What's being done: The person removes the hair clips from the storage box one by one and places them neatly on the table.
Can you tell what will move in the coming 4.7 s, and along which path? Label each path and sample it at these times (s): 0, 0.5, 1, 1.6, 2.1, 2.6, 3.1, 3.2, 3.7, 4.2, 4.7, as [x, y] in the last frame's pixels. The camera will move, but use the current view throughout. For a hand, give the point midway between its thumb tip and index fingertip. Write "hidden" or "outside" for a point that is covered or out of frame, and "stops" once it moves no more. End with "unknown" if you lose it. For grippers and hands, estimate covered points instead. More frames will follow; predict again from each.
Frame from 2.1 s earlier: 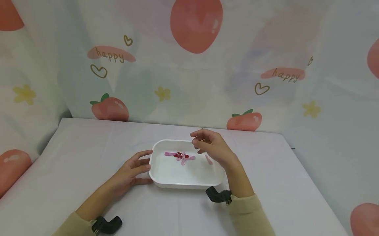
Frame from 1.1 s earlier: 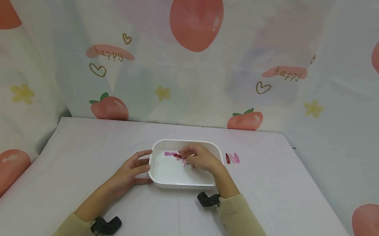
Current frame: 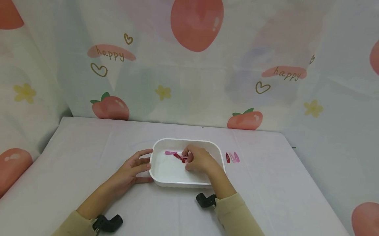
pink hair clip: [187, 161] [187, 159] [188, 152] [208, 147] [221, 146] [228, 145] [232, 144] [234, 144] [237, 148] [241, 152] [243, 154]
right hand: [191, 161] [192, 162] [193, 153] [212, 145] [225, 143] [232, 142] [236, 141] [238, 142] [242, 143] [245, 147] [248, 149]

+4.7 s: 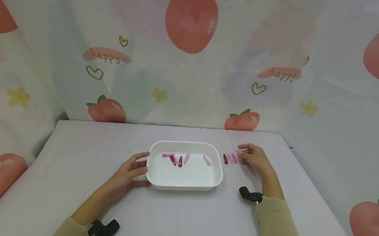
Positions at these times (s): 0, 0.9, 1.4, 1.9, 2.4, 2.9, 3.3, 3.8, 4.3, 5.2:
right hand: [245, 150] [243, 152] [242, 150] [235, 145] [224, 143] [210, 145] [202, 143] [199, 147] [194, 151] [193, 164]

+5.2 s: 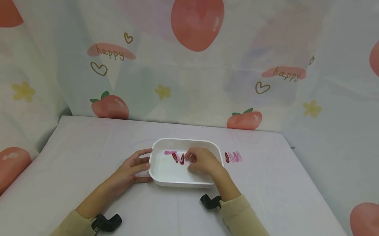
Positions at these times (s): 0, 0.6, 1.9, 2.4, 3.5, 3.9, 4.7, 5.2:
light pink hair clip: hidden [193, 157] [196, 151] [197, 142] [216, 141] [232, 140] [241, 142] [245, 145]
right hand: [195, 162] [197, 148] [201, 145] [203, 137] [220, 138] [238, 136] [247, 137] [251, 139]

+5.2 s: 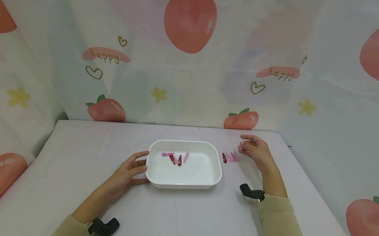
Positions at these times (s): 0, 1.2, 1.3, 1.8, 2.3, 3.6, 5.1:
light pink hair clip: [241, 146] [242, 154] [242, 155] [240, 155] hidden [240, 156] [240, 156]
right hand: [247, 138] [247, 148] [247, 149] [247, 149] [238, 141] [198, 138] [191, 161]

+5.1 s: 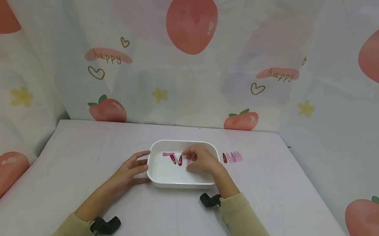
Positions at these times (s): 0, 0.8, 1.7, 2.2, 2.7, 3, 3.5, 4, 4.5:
pink hair clip: [187, 158] [188, 159] [191, 156] [191, 154] [192, 149] [198, 147] [212, 146] [219, 145] [226, 142]
right hand: [192, 161] [193, 152] [195, 149] [194, 148] [197, 144] [203, 141] [217, 140] [224, 138] [231, 137]

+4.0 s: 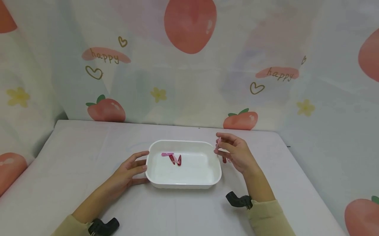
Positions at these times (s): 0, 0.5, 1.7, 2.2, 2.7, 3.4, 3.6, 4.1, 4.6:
pink hair clip: [218, 145] [225, 142] [244, 146] [246, 151] [244, 154] stops
right hand: [224, 138] [230, 137] [249, 140] [252, 145] [250, 150] [250, 149] [250, 151] [247, 139] [223, 141]

